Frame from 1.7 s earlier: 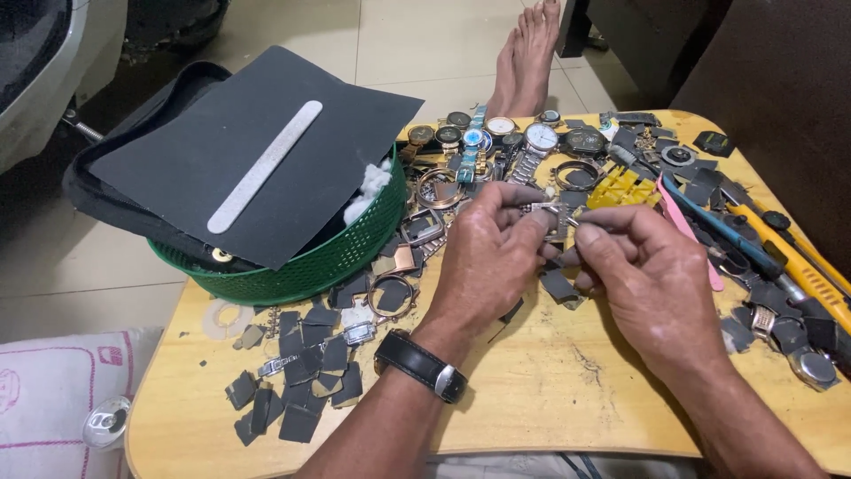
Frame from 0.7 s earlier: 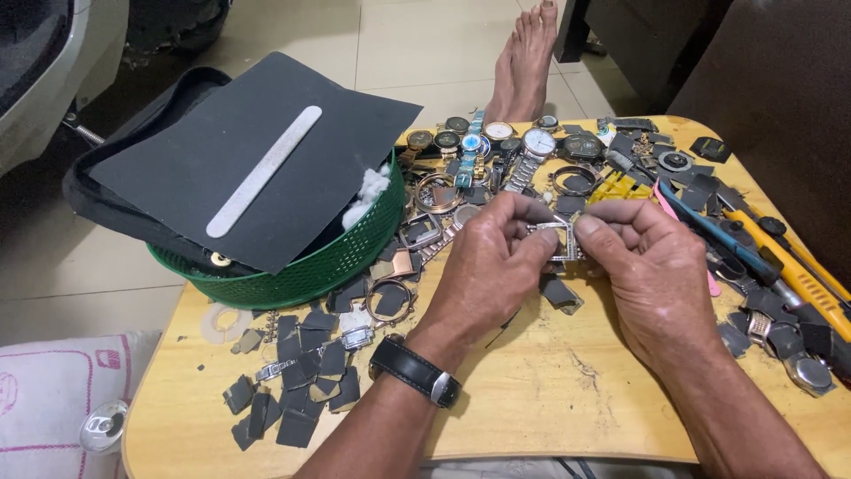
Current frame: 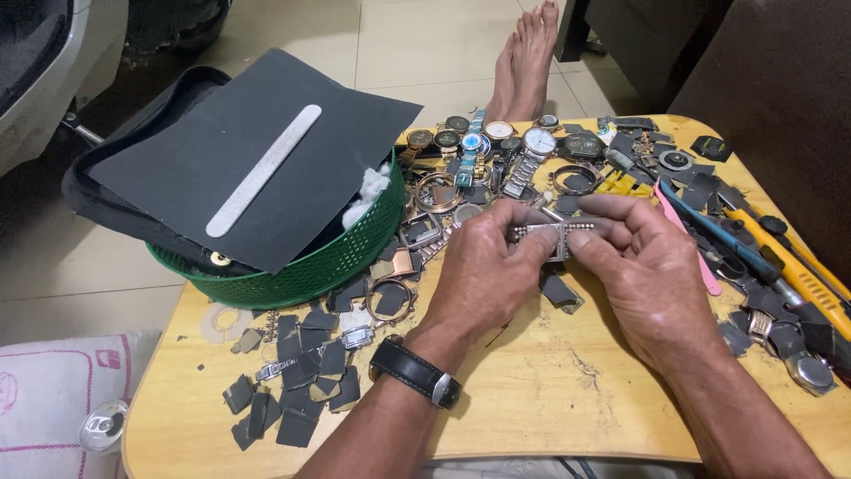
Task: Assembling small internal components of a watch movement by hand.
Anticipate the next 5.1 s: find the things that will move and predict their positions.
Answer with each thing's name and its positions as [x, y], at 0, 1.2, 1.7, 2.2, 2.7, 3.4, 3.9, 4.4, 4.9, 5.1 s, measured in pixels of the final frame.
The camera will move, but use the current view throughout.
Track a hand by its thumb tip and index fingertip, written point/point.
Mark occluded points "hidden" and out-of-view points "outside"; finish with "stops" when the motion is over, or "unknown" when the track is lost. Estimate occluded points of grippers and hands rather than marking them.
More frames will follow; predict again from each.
metal link watch band: [560, 234] [533, 242] stops
small watchmaker's hammer: [552, 216] [561, 223] [599, 222] [592, 231] [605, 221] [605, 222] [603, 229] [594, 230] [613, 225] [591, 235]
left hand: [550, 240]/[547, 229] [530, 253]/[535, 247] [530, 254]/[535, 251] [531, 255]/[537, 254] [529, 258]/[536, 245] [529, 258]/[534, 251] [528, 257]/[534, 253] [525, 252]/[533, 236] [527, 255]/[528, 259] [528, 256]/[529, 253]
right hand: [580, 245]/[583, 202] [581, 238]/[598, 256] [620, 250]/[616, 247] [616, 260]/[614, 253] [627, 246]/[627, 238] [627, 249]/[631, 233] [626, 255]/[624, 248] [621, 257]/[619, 249] [632, 257]/[631, 246] [614, 266]/[606, 259]

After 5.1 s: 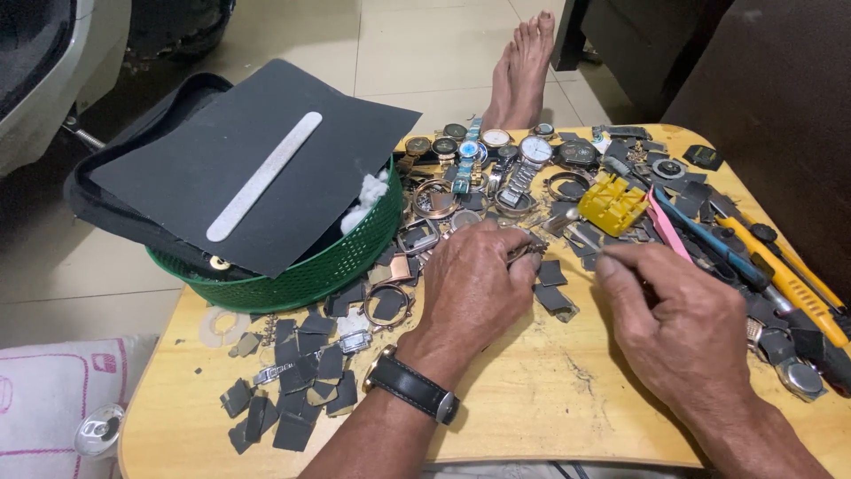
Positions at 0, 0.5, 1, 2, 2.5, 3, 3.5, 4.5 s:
small watchmaker's hammer: [585, 239] [616, 223] [597, 227] [600, 227] [571, 243] [590, 228] [569, 245] [600, 226]
right hand: [608, 270]/[601, 263] [632, 255]/[631, 244] [619, 259]/[615, 246] [618, 258]/[616, 249] [599, 269]/[590, 274] [614, 257]/[607, 248] [593, 272]/[589, 273] [621, 257]/[618, 248]

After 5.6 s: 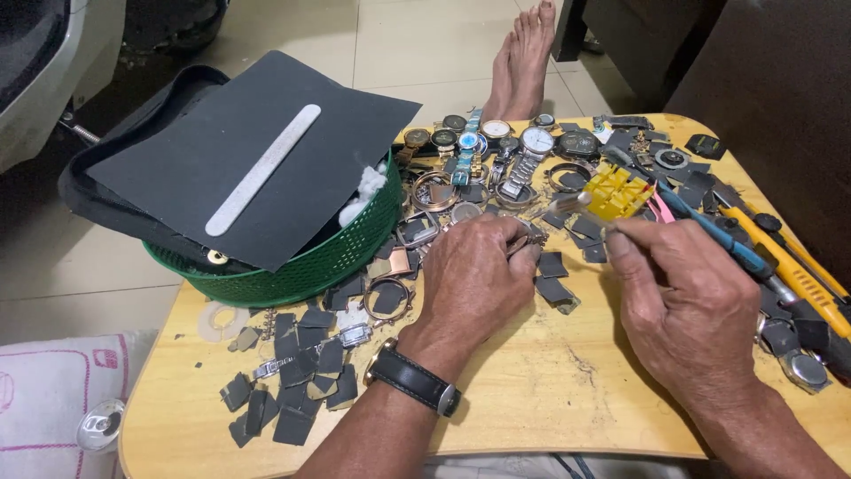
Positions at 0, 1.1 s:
small watchmaker's hammer: [597, 221] [612, 211]
left hand: [525, 252]/[518, 263] [529, 234]/[526, 231]
right hand: [619, 244]/[617, 234] [635, 233]/[632, 239]

